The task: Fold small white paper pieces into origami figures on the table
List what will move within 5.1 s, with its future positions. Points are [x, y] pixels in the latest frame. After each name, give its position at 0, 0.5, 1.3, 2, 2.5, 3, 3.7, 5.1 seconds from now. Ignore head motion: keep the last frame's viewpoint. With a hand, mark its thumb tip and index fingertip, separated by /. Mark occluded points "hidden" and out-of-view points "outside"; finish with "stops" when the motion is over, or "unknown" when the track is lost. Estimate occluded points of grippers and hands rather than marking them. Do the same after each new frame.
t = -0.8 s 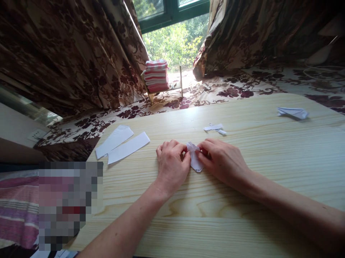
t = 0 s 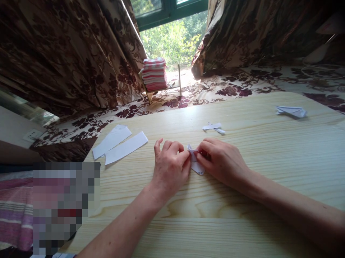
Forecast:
left hand: [188, 155]/[189, 160] [194, 161]/[195, 161] [196, 162]/[194, 162] [195, 162]/[198, 155] [194, 162]/[197, 156] [195, 161]/[198, 157] [194, 162]/[198, 160] [193, 160]/[196, 163]
right hand: [198, 153]/[203, 158] [200, 149]/[206, 154] [212, 159]/[202, 163] [215, 159]/[203, 161] [218, 159]/[199, 159] [217, 159]/[200, 161] [213, 158]/[193, 155] [204, 150]/[204, 152]

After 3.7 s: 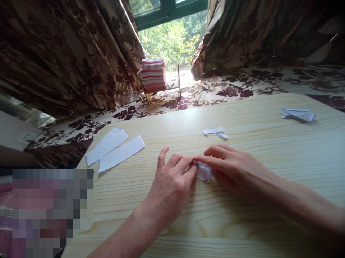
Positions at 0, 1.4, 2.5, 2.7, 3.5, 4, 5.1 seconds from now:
left hand: [195, 172]/[199, 169] [194, 170]/[197, 173] [194, 170]/[198, 169] [194, 169]/[196, 171] [197, 162]/[196, 166] [197, 163]/[200, 164] [193, 166]/[195, 167]
right hand: [216, 167]/[194, 163] [206, 159]/[206, 160] [204, 164]/[201, 168] [203, 162]/[202, 166] [203, 159]/[205, 162] [204, 156]/[204, 160] [208, 163]/[210, 169]

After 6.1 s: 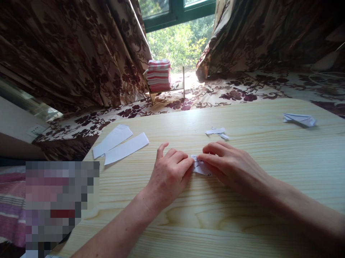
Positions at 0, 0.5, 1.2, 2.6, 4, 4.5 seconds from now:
small white folded origami paper: [200, 166] [200, 165] [199, 166] [198, 151] [204, 152] [204, 154]
left hand: [193, 163]/[195, 165] [190, 165]/[194, 164] [191, 166]/[196, 166] [199, 156]/[206, 152] [203, 144]/[215, 149] [204, 147]/[215, 152]
right hand: [207, 160]/[200, 164] [211, 161]/[200, 166] [217, 164]/[200, 167] [204, 140]/[203, 147] [208, 143]/[205, 140] [207, 145]/[199, 137]

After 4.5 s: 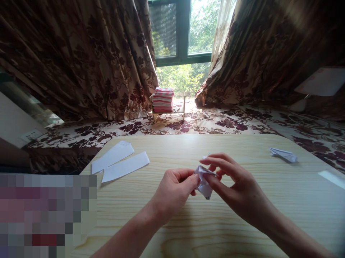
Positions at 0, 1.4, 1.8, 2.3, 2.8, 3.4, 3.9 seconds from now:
small white folded origami paper: [204, 182] [197, 181] [200, 176] [200, 180] [205, 177] [203, 176] [197, 182]
left hand: [204, 175]/[214, 181] [194, 167]/[200, 188] [201, 174]/[203, 189] [198, 171]/[203, 186] [201, 177]/[203, 183] [199, 175]/[199, 179] [188, 178]/[190, 182]
right hand: [206, 173]/[200, 165] [208, 173]/[202, 172] [210, 171]/[204, 172] [207, 176]/[202, 178] [207, 169]/[204, 172] [205, 171]/[204, 161] [206, 177]/[202, 163]

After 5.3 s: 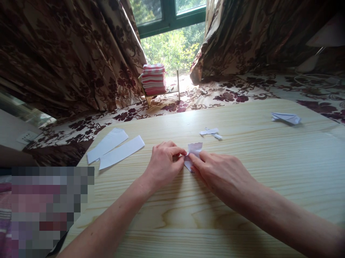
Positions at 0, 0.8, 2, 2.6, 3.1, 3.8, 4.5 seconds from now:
left hand: [182, 156]/[189, 157] [184, 157]/[184, 162] [185, 156]/[189, 159] [181, 162]/[186, 160] [177, 158]/[183, 159] [182, 156]/[183, 160] [191, 168]/[192, 168]
right hand: [194, 166]/[193, 163] [196, 167]/[193, 163] [195, 165]/[192, 165] [198, 168]/[193, 168] [197, 168]/[192, 167] [197, 169]/[191, 166] [202, 145]/[200, 140]

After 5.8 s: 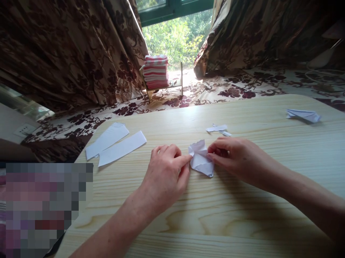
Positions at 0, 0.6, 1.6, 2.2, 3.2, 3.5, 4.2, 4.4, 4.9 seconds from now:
small white folded origami paper: [201, 159] [201, 168] [204, 176] [207, 178] [208, 178] [209, 177] [208, 176] [207, 178] [204, 179]
left hand: [185, 162]/[191, 164] [187, 167]/[189, 170] [190, 175]/[196, 175] [197, 177]/[203, 179] [194, 175]/[206, 171] [197, 176]/[207, 176] [195, 176]/[207, 174] [195, 178]/[206, 176] [191, 179]/[203, 180]
right hand: [208, 155]/[211, 160] [211, 165]/[212, 173] [214, 177]/[207, 184] [220, 181]/[209, 187] [220, 176]/[206, 172] unknown

